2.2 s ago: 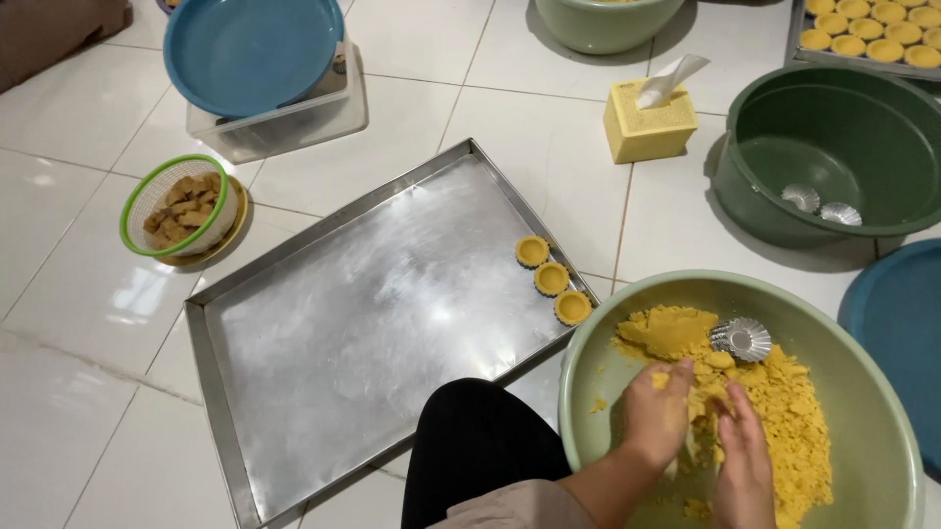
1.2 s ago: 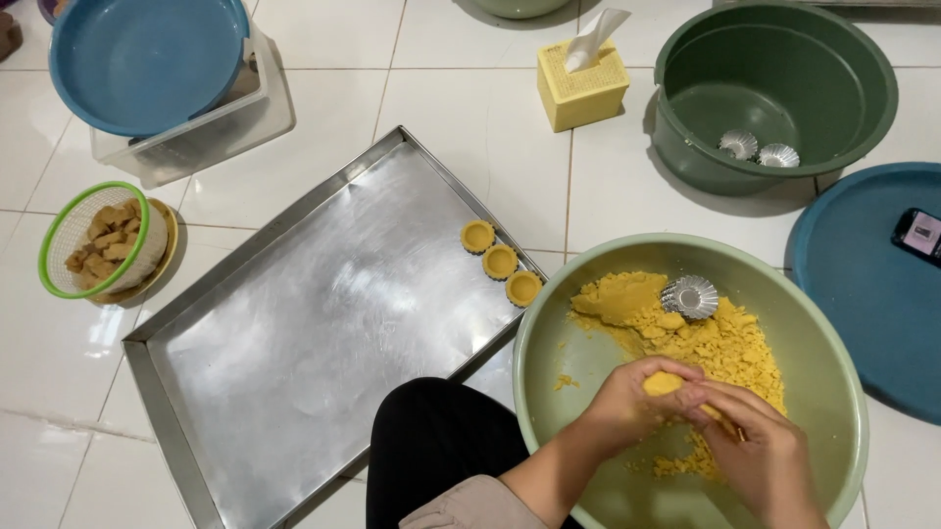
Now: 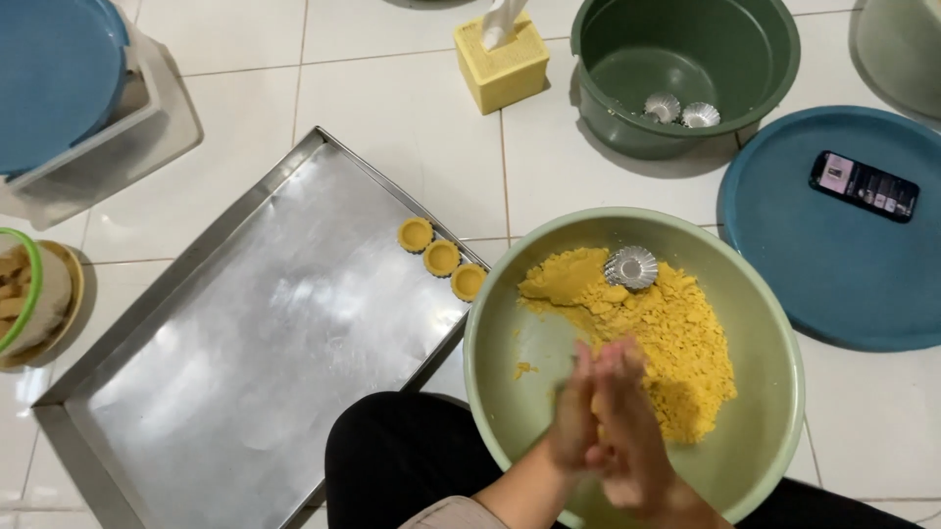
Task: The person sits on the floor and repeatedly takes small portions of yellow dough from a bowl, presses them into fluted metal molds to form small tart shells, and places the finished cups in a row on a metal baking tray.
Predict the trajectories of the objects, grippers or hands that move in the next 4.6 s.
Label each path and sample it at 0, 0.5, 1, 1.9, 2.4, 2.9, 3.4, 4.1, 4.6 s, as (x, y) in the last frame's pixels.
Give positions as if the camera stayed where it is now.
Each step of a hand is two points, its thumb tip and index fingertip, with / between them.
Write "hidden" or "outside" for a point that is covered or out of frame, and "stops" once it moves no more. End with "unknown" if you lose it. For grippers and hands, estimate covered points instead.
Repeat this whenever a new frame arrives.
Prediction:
fluted metal tart mold: (634, 267) (631, 267) (610, 356) (618, 366) (614, 364) (622, 378) stops
portion of yellow dough: hidden hidden (683, 389) (620, 360) (615, 356) (630, 372) stops
left hand: (575, 346)/(623, 380) (560, 319)/(575, 322) (599, 364)/(619, 329) (613, 380)/(624, 346) (615, 360)/(620, 342) (622, 377)/(621, 356) (611, 368)/(622, 349) (627, 379)/(619, 357) (626, 382)/(622, 357)
right hand: (603, 426)/(612, 351) (656, 290)/(656, 303) (693, 377)/(681, 356) (624, 375)/(634, 336) (626, 366)/(623, 337) (636, 372)/(637, 343) (623, 372)/(627, 339) (646, 365)/(641, 344) (642, 371)/(646, 347)

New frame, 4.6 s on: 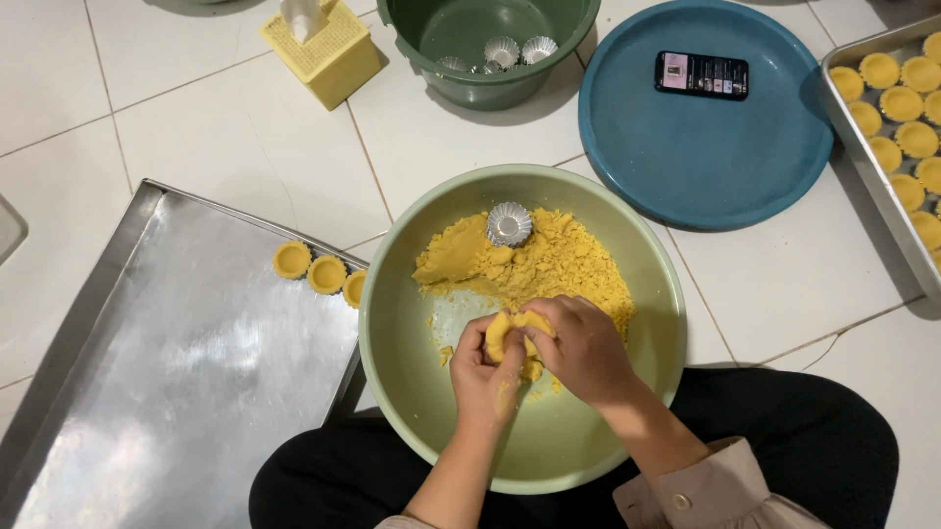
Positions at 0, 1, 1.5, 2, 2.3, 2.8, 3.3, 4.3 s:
fluted metal tart mold: (513, 339) (514, 341) (519, 342) (513, 368) (487, 374) (491, 364) (494, 363) (499, 361)
portion of yellow dough: (513, 329) (515, 332) (520, 333) (514, 362) (488, 367) (492, 361) stops
left hand: (518, 343)/(508, 319) (514, 343)/(514, 312) (516, 341)/(515, 314) (501, 364)/(511, 331) (494, 363)/(493, 347) (499, 356)/(500, 336) (505, 351)/(507, 333) (500, 354)/(511, 332)
right hand: (526, 329)/(522, 305) (522, 333)/(520, 310) (525, 331)/(524, 312) (511, 361)/(512, 333) (501, 496)/(471, 401) (513, 492)/(471, 382) (511, 485)/(473, 385) (511, 447)/(482, 346)

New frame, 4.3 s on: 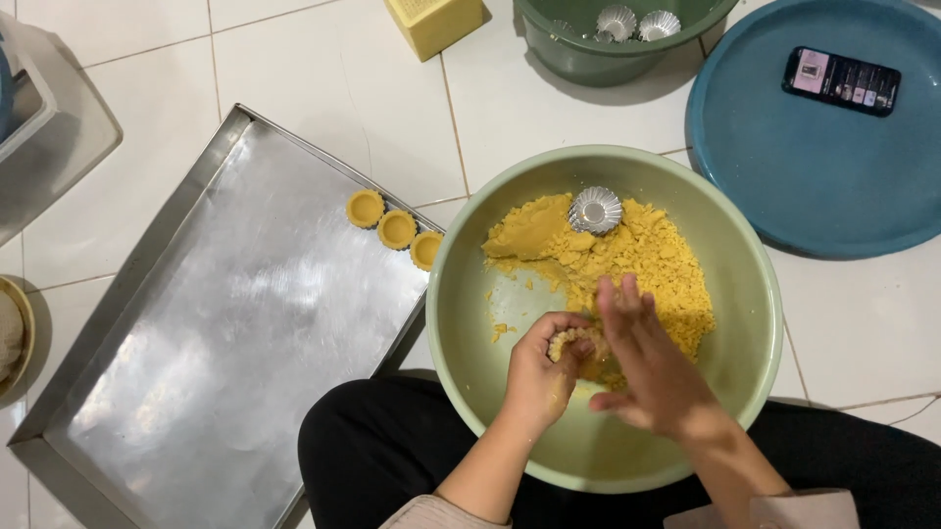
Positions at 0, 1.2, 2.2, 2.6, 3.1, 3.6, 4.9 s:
fluted metal tart mold: (573, 350) (569, 344) (574, 341) (565, 330) (561, 332) (557, 330) (597, 342)
portion of yellow dough: (573, 348) (566, 343) (574, 340) (563, 327) (561, 330) (555, 327) (599, 336)
left hand: (576, 343)/(592, 321) (584, 336)/(581, 320) (583, 333)/(582, 312) (577, 327)/(569, 316) (576, 326)/(568, 304) (568, 322)/(563, 309) (584, 345)/(584, 303)
right hand: (583, 440)/(568, 331) (585, 437)/(574, 334) (571, 478)/(549, 377) (570, 453)/(563, 354) (563, 479)/(543, 380) (561, 471)/(548, 381) (597, 335)/(598, 317)

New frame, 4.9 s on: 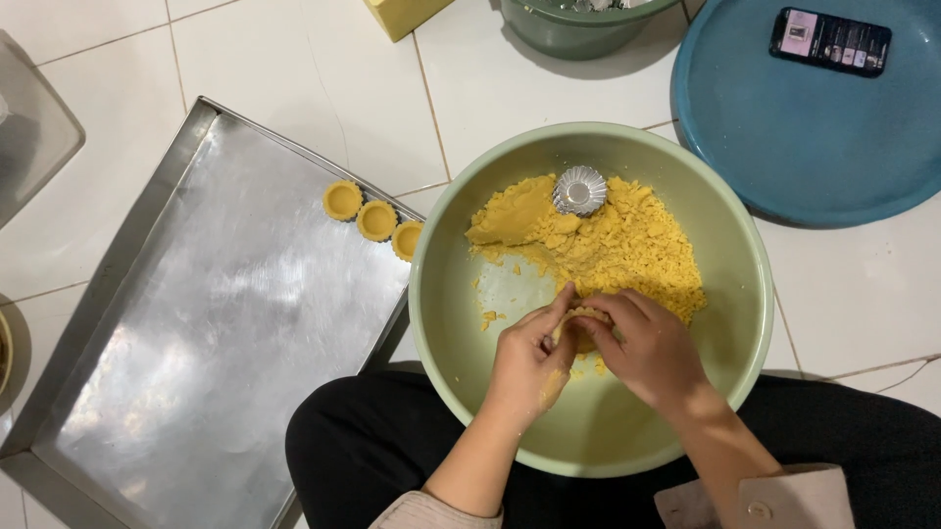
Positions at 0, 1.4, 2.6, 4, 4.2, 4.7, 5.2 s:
fluted metal tart mold: (582, 329) (578, 338) hidden (595, 368) (600, 364) (587, 368) (583, 365)
portion of yellow dough: (584, 323) (578, 335) hidden (595, 368) (600, 364) (587, 368) (583, 365)
left hand: (570, 333)/(567, 289) (566, 340)/(575, 293) (595, 348)/(610, 294) (573, 334)/(618, 292) (568, 333)/(611, 293) (558, 334)/(603, 298) (552, 319)/(604, 294)
right hand: (582, 322)/(583, 304) (581, 328)/(581, 311) (644, 415)/(604, 297) (715, 418)/(646, 265) (608, 403)/(575, 286) (622, 402)/(586, 292) (640, 405)/(581, 279)

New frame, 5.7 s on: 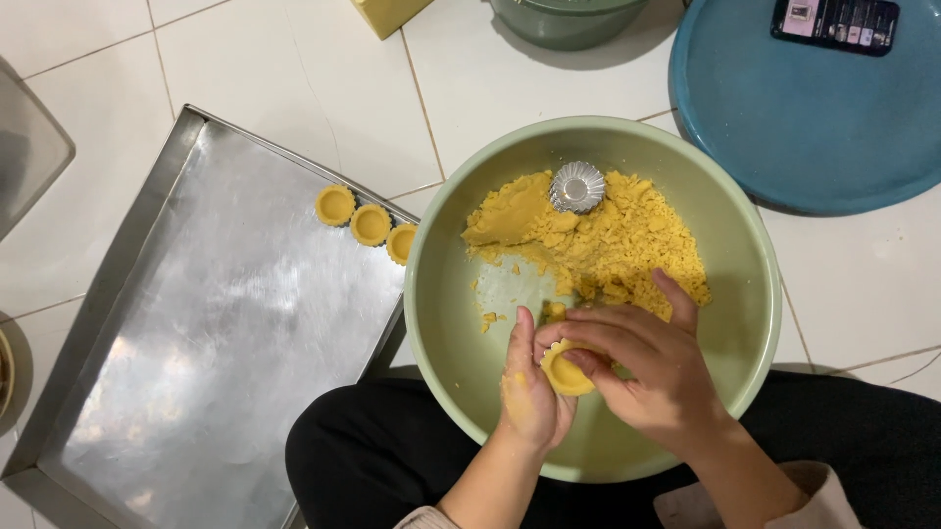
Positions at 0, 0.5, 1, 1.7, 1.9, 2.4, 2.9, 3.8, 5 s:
fluted metal tart mold: (569, 367) (574, 367) (565, 354) (569, 367) (570, 367) (565, 357) (567, 345) (575, 369) (567, 363)
portion of yellow dough: (569, 367) (574, 367) (565, 354) (569, 367) (570, 367) (565, 357) (567, 345) (575, 369) (567, 363)
left hand: (521, 313)/(589, 334) (526, 308)/(594, 342) (509, 309)/(588, 333) (530, 300)/(597, 337) (531, 301)/(596, 336) (515, 301)/(595, 339) (528, 307)/(580, 289) (549, 334)/(592, 333) (529, 306)/(599, 342)
right hand: (570, 343)/(566, 333) (566, 343)/(562, 333) (555, 349)/(618, 278) (565, 345)/(560, 336) (568, 344)/(562, 334) (567, 356)/(626, 264) (585, 373)/(574, 292) (641, 381)/(564, 303) (565, 357)/(634, 283)

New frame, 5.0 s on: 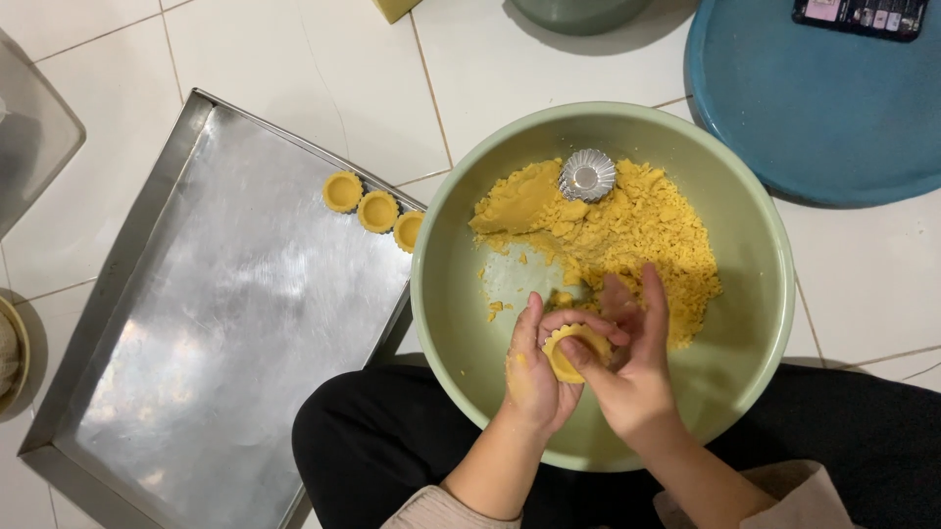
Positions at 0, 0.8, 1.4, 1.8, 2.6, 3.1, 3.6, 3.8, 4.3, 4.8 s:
fluted metal tart mold: (575, 353) (422, 314) (308, 172) stops
portion of yellow dough: (575, 353) (422, 314) (307, 172) stops
portion of yellow dough: hidden hidden hidden hidden (597, 344) (526, 372) (574, 410) (585, 348) (581, 321) (612, 322)
left hand: (538, 295)/(608, 332) (395, 293)/(427, 283) (289, 176)/(283, 165) (239, 196)/(246, 180) (502, 266)/(505, 264) (467, 251)/(471, 232) (495, 258)/(501, 244) (587, 295)/(593, 283) (511, 290)/(520, 271) (598, 309)/(581, 291)
right hand: (573, 346)/(645, 273) (604, 295)/(597, 268) (587, 287)/(582, 265) (567, 322)/(561, 301) (588, 359)/(616, 306) (493, 326)/(481, 290) (588, 412)/(588, 412) (594, 317)/(574, 336) (560, 327)/(557, 295) (603, 346)/(606, 307)

